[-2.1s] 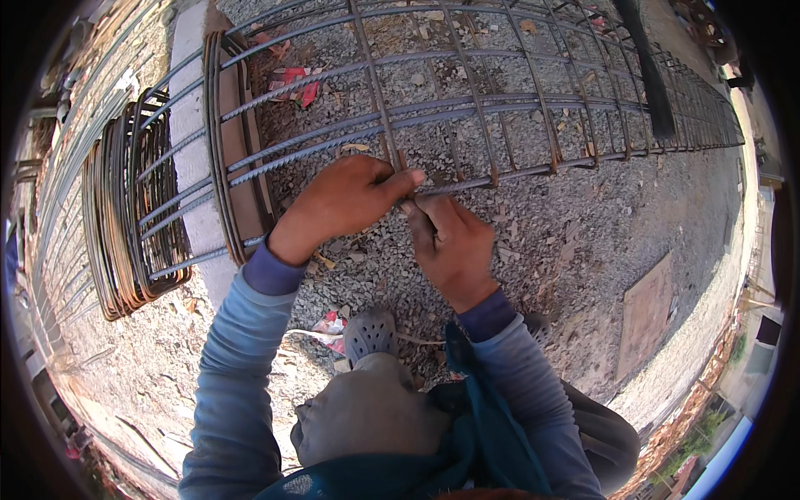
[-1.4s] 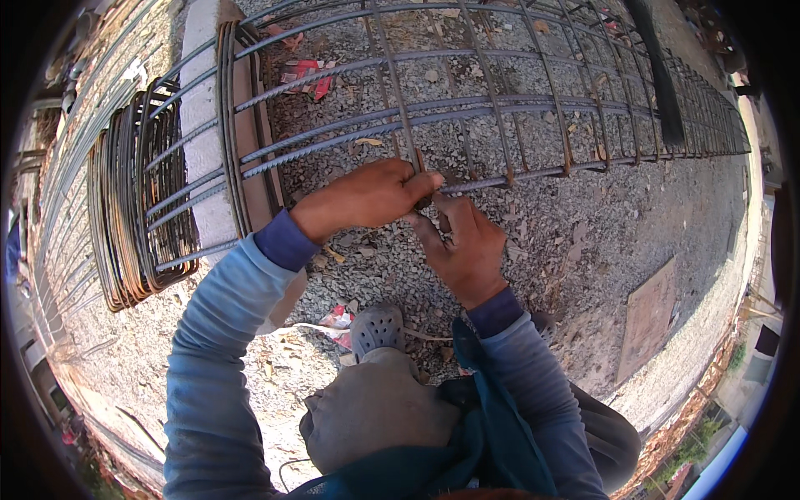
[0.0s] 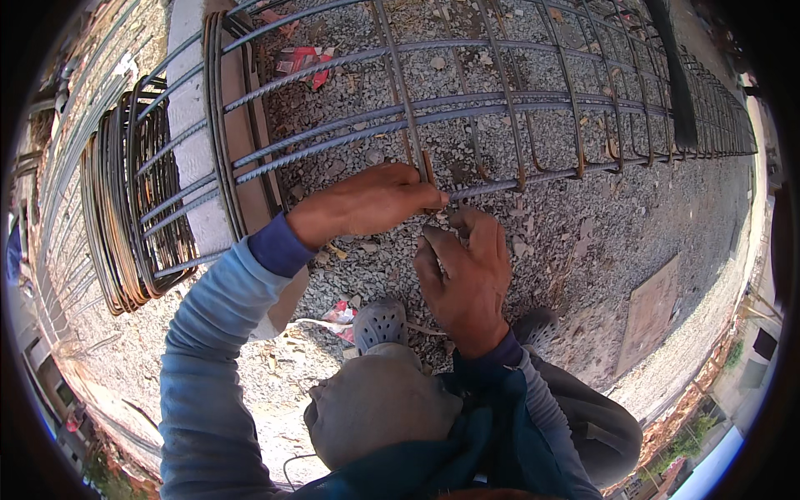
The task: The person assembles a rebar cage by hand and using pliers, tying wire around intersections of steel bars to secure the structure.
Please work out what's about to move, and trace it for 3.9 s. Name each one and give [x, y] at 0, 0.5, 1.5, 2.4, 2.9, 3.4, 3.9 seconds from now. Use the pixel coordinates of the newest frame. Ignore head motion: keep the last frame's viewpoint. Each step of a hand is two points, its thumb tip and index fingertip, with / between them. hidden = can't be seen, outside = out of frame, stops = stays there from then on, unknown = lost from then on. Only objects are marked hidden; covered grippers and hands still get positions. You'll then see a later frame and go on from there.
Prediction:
pliers with orange-banded black handles: hidden [469, 275] [480, 241] [475, 284] [467, 277] [458, 290] [470, 284]
left hand: [441, 206]/[416, 208] [447, 197]/[416, 205] [449, 184]/[421, 195] [453, 184]/[417, 204] [450, 183]/[417, 209] [445, 178]/[421, 203] [447, 184]/[417, 190]
right hand: [428, 249]/[436, 236] [450, 217]/[449, 222] [477, 258]/[491, 243] [485, 321]/[457, 298] [471, 308]/[452, 301] [453, 335]/[447, 321] [468, 335]/[483, 316]

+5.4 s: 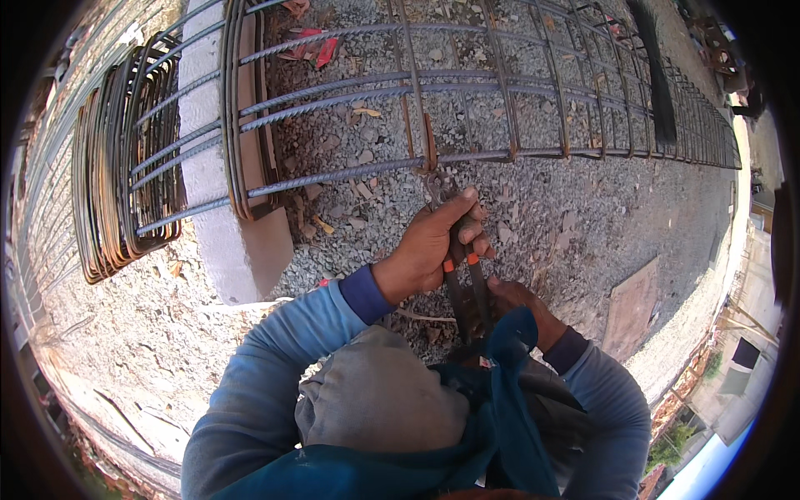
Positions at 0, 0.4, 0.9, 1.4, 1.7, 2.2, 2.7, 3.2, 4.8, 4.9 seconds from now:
pliers with orange-banded black handles: [460, 260] [459, 246] [469, 259] [480, 246] [475, 244] [473, 246] [473, 247] [478, 248] [511, 226] [512, 220]
left hand: [460, 187]/[476, 214] [468, 187]/[468, 217] [478, 199]/[493, 214] [487, 205]/[505, 192] [485, 207]/[498, 189] [484, 203]/[497, 187] [485, 202]/[495, 186] [488, 202]/[498, 189] [484, 161]/[521, 168] [482, 152]/[521, 161]
right hand: [500, 275]/[470, 288] [466, 301]/[482, 254] [482, 332]/[471, 310] [572, 331]/[571, 317] [579, 319]/[580, 304] [545, 333]/[561, 303] [533, 328]/[544, 311] [540, 308]/[543, 294] [566, 295]/[564, 226] [586, 267]/[578, 212]

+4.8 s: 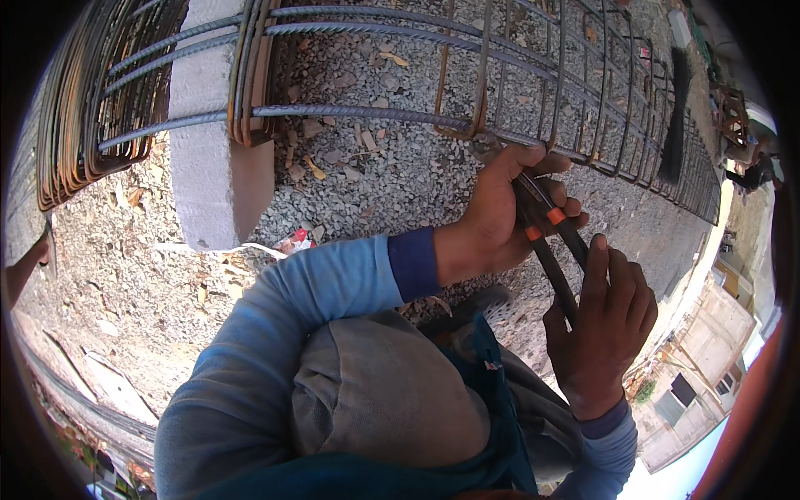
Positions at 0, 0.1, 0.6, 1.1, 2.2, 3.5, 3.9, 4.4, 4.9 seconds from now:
pliers with orange-banded black handles: [541, 220] [547, 214] [575, 169] [534, 223] [459, 245] [453, 234] [462, 228] [464, 223] [439, 215]
left hand: [533, 148]/[564, 166] [535, 138]/[569, 160] [531, 106]/[578, 135] [524, 149]/[547, 186] [427, 82]/[436, 99] [423, 76]/[438, 91] [488, 179]/[491, 223] [500, 187]/[492, 230] [427, 171]/[449, 183]
right hand: [571, 299]/[599, 236] [600, 278]/[617, 228] [659, 219]/[645, 158] [546, 301]/[571, 253] [456, 306]/[476, 270] [443, 307]/[438, 298] [447, 298]/[435, 291] [426, 299]/[420, 298] [429, 260]/[417, 253]

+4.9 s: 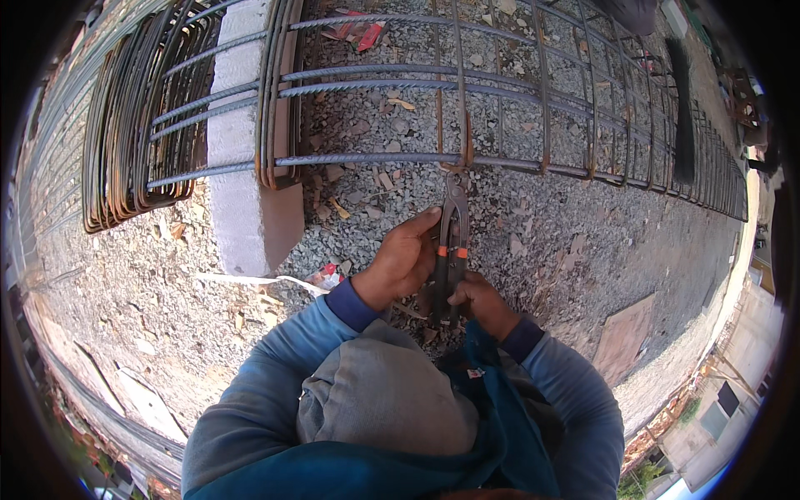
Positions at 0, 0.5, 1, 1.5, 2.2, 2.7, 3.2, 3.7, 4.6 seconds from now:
pliers with orange-banded black handles: [452, 245] [440, 250] [458, 248] [469, 255] stops
thin tie wire: hidden [423, 223] [435, 217] [475, 232] [541, 133] [542, 260] [575, 234] [686, 270] [536, 52]
left hand: [436, 205]/[458, 214] [416, 225]/[434, 224] [424, 208]/[440, 228] [479, 248]/[488, 243] [520, 142]/[539, 143] [527, 267]/[525, 273] [573, 243]/[550, 250] [603, 272]/[605, 260] [494, 201]/[503, 164]
right hand: [446, 288]/[436, 282] [423, 286]/[416, 286] [446, 262]/[441, 265] [486, 235]/[482, 228] [588, 99]/[583, 103] unknown

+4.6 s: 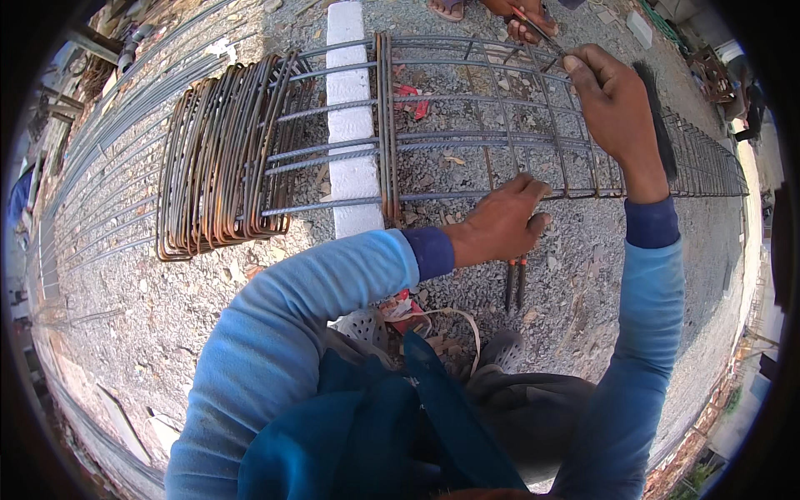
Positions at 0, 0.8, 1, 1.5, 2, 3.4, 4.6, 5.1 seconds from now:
rectangular steel stirrup: hidden [390, 126] [386, 128] [434, 120] [432, 118] [444, 125] stops
thin tie wire: [555, 119] [568, 107] [500, 197] [494, 204] [462, 194] [471, 229] [483, 230] [490, 196]
left hand: [542, 213]/[542, 189] [394, 117]/[377, 111] [395, 117]/[377, 112] [449, 117]/[416, 114] [438, 101]/[422, 103] [455, 158]/[441, 170] [471, 237]/[469, 256] [454, 228]/[442, 219]
right hand: [572, 57]/[569, 50] [570, 112]/[561, 114] [507, 200]/[503, 201] [498, 206]/[496, 208] [466, 198]/[466, 199] [476, 233]/[473, 232] [506, 222]/[507, 217] [526, 167]/[534, 166]

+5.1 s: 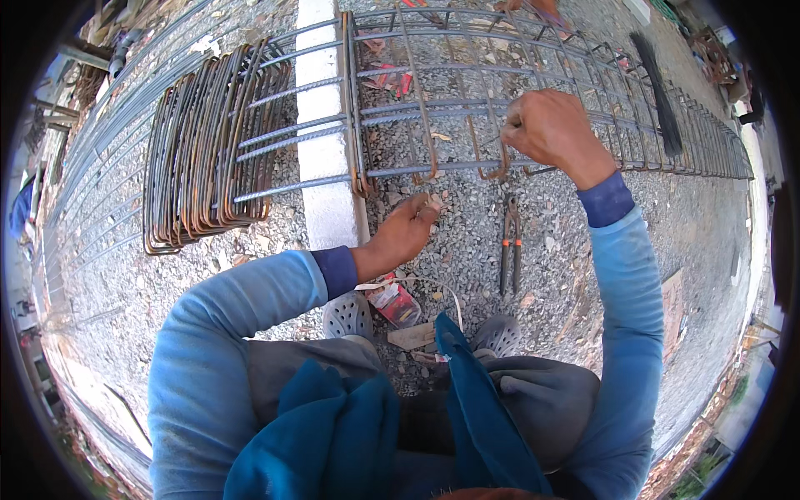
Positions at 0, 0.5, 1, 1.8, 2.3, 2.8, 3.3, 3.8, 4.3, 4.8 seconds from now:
thin tie wire: [472, 169] [435, 172] [436, 181] [424, 168] [427, 169] [429, 167] [439, 168] [439, 184] [447, 164] [432, 175]
left hand: [436, 205]/[425, 197] [429, 195]/[425, 193] [445, 204]/[443, 212] [411, 158]/[399, 157] [420, 164]/[419, 159] [433, 166]/[419, 168] [439, 157]/[422, 168] [437, 161]/[429, 181] [449, 161]/[428, 172] [435, 136]/[408, 149]
right hand: [509, 135]/[519, 133] [455, 155]/[464, 152] [447, 160]/[452, 158] [433, 179]/[442, 178] [435, 178]/[442, 179] [436, 178]/[442, 178] [442, 188]/[446, 175] [445, 205]/[450, 201] [452, 180]/[455, 184] [471, 213]/[467, 219]

